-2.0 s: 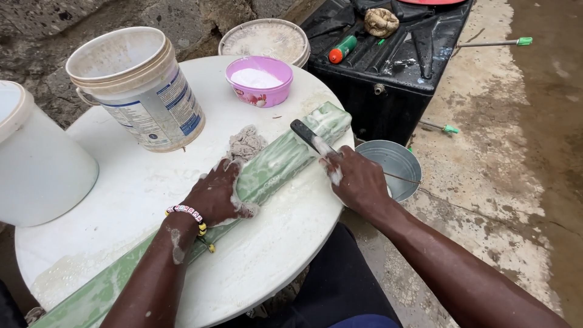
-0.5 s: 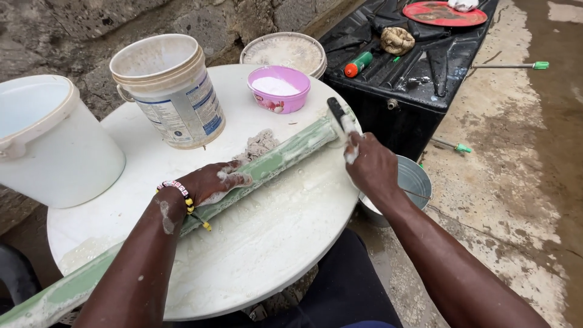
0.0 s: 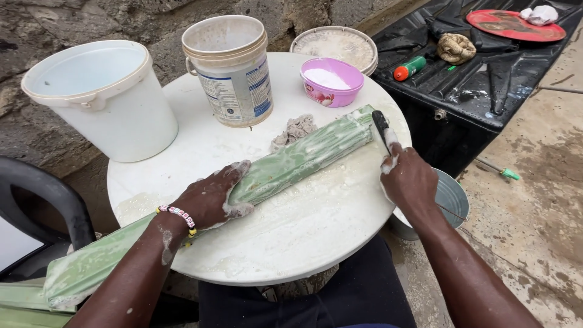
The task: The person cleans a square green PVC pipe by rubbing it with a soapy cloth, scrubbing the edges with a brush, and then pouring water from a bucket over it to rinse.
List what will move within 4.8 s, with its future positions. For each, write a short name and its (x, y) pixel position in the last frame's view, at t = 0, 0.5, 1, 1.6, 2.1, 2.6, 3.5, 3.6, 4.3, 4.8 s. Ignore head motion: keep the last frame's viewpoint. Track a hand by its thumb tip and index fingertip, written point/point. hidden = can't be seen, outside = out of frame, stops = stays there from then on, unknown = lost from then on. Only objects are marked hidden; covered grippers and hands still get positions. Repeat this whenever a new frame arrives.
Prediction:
square green PVC pipe: (232, 196) (230, 197) (239, 188) (231, 183) (273, 179) (249, 177) (175, 237) (175, 231) (163, 248) (165, 216)
black scrub brush with white bristles: (383, 132) (369, 133) (279, 168) (268, 222) (282, 217) (282, 217) (282, 217) (282, 217) (290, 215) (335, 174)
left hand: (253, 213)/(246, 166) (175, 258)/(168, 204) (178, 255)/(172, 200) (164, 248)/(158, 200) (135, 221)/(138, 186) (137, 202)/(86, 175) (165, 238)/(123, 195) (195, 248)/(168, 205) (186, 250)/(160, 228) (200, 222)/(187, 204)
right hand: (391, 160)/(391, 144) (380, 158)/(377, 142) (292, 190)/(300, 175) (292, 228)/(294, 212) (446, 144)/(408, 114) (333, 202)/(353, 165) (268, 230)/(268, 186) (278, 230)/(278, 186) (307, 236)/(311, 202) (353, 188)/(345, 172)

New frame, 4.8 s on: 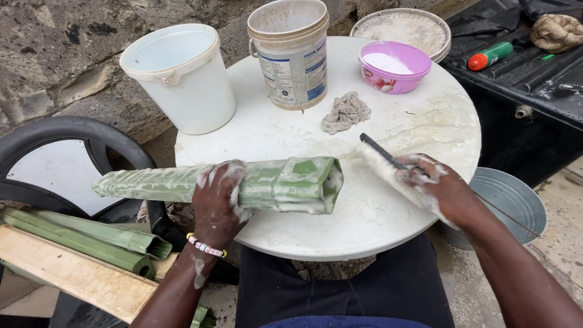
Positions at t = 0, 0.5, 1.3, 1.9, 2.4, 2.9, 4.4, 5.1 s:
square green PVC pipe: (223, 184) (224, 171) (232, 155) (232, 165) (228, 168) (232, 171) (226, 170) (205, 173)
black scrub brush with white bristles: (387, 162) (378, 210) (364, 196) (371, 218) (365, 213) (369, 227) (371, 194) (364, 193)
left hand: (251, 194)/(242, 175) (273, 207)/(279, 179) (280, 185)/(294, 158) (286, 220)/(298, 169) (294, 226)/(299, 169) (295, 228)/(301, 171) (296, 223)/(301, 167) (291, 198)/(300, 162)
right hand: (404, 179)/(397, 162) (387, 205)/(377, 200) (356, 202)/(354, 189) (365, 207)/(351, 204) (374, 227)/(364, 210) (375, 230)/(359, 219) (395, 216)/(382, 201) (383, 200)/(366, 198)

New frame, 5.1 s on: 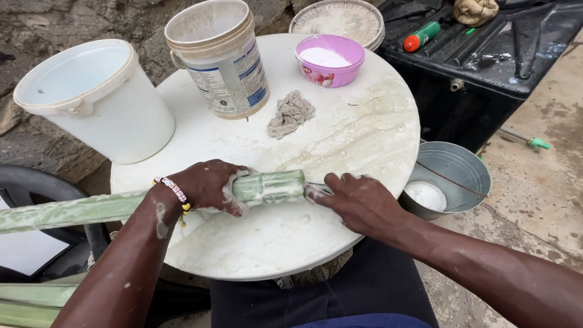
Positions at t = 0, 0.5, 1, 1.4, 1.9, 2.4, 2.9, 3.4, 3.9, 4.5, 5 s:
square green PVC pipe: (141, 202) (145, 181) (149, 191) (151, 184) (148, 190) (149, 186) (148, 185) (168, 186) (163, 189) (148, 242) (163, 221)
black scrub brush with white bristles: (316, 191) (322, 156) (324, 176) (326, 171) (316, 181) (321, 174) (321, 185) (324, 189) (368, 163) (339, 169) (334, 168)
left hand: (245, 210)/(251, 168) (250, 191)/(256, 148) (249, 192)/(255, 149) (248, 196)/(258, 155) (249, 194)/(259, 152) (248, 196)/(259, 154) (246, 206)/(254, 172) (247, 210)/(255, 174) (232, 200)/(227, 158) (123, 269)/(128, 209) (233, 233)/(229, 188)
right hand: (337, 194)/(322, 194) (349, 172)/(332, 168) (339, 168)/(327, 167) (336, 175)/(314, 166) (326, 178)/(306, 168) (337, 169)/(321, 167) (325, 182)/(319, 183) (329, 183)/(320, 183) (418, 160)/(400, 154) (361, 174)/(355, 166) (362, 175)/(357, 158)

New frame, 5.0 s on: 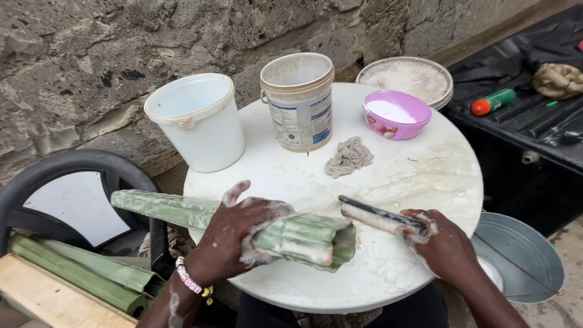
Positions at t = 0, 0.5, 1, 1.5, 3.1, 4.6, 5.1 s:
square green PVC pipe: (232, 223) (208, 194) (214, 189) (221, 185) (425, 109) (570, 262) (570, 272)
black scrub brush with white bristles: (378, 216) (375, 209) (377, 195) stops
white plastic bucket with printed label: (298, 102) (298, 102) (298, 102) (293, 94) outside hidden hidden
left hand: (283, 250)/(290, 210) (311, 222)/(315, 192) (299, 207)/(316, 184) (304, 205)/(320, 185) (390, 75)/(376, 75) (575, 288)/(560, 247) (578, 301)/(558, 261)
right hand: (405, 229)/(403, 212) (397, 216)/(400, 208) (321, 127)/(322, 97) (306, 106)/(315, 94) outside unknown

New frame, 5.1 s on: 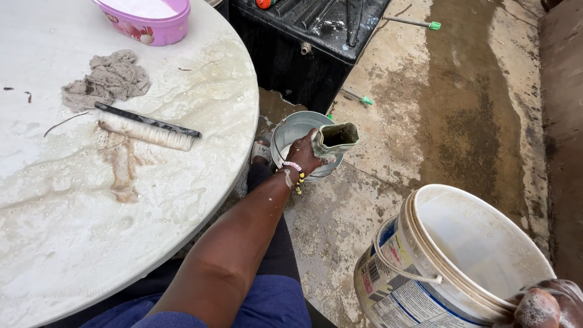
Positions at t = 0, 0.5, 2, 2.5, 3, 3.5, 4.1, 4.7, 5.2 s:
square green PVC pipe: (330, 142) (347, 185) (352, 213) (351, 203) (346, 201) (346, 208) (356, 207) (353, 208) (363, 212)
white plastic bucket with printed label: hidden (438, 284) (453, 286) (451, 279) (452, 272) (463, 280) (440, 266) (459, 292) (444, 272)
galvanized metal bucket: (305, 144) (321, 190) stops
left hand: (335, 162)/(324, 136) (345, 204)/(342, 169) (389, 215)/(394, 211) (389, 208)/(402, 202) (401, 194)/(395, 190) (387, 223)/(393, 216) (362, 231)/(368, 213) (353, 230)/(344, 211) (362, 234)/(359, 214)

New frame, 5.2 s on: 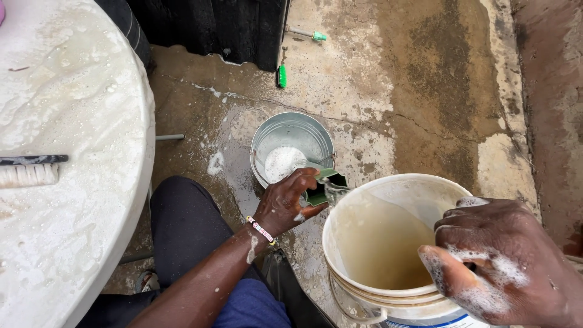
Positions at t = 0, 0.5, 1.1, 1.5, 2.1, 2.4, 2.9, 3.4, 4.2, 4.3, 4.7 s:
square green PVC pipe: (319, 180) (324, 142) (313, 126) (318, 147) (310, 200) (309, 196) (305, 192) (264, 151) (294, 136) (301, 133) (298, 126)
white plastic bucket with printed label: (401, 255) (404, 252) (396, 227) (406, 240) (417, 270) (415, 272) (412, 265) (439, 284) (357, 250) (367, 246) (415, 264)
left hand: (323, 204)/(314, 185) (340, 153)/(322, 139) (331, 136)/(312, 129) (315, 157)/(328, 130) (334, 240)/(346, 216) (342, 234)/(356, 220) (344, 229)/(350, 216) (262, 137)/(257, 103) (301, 143)/(291, 102) (311, 142)/(299, 102) (309, 129)/(298, 87)
right hand: (426, 249)/(476, 271) (428, 214)/(474, 242) (397, 161)/(434, 181) (424, 166)/(469, 194) (439, 232)/(483, 254) (434, 242)/(479, 261) (433, 231)/(471, 252) (486, 242)/(519, 285) (340, 178)/(378, 201) (361, 178)/(396, 196) (437, 204)/(478, 238)

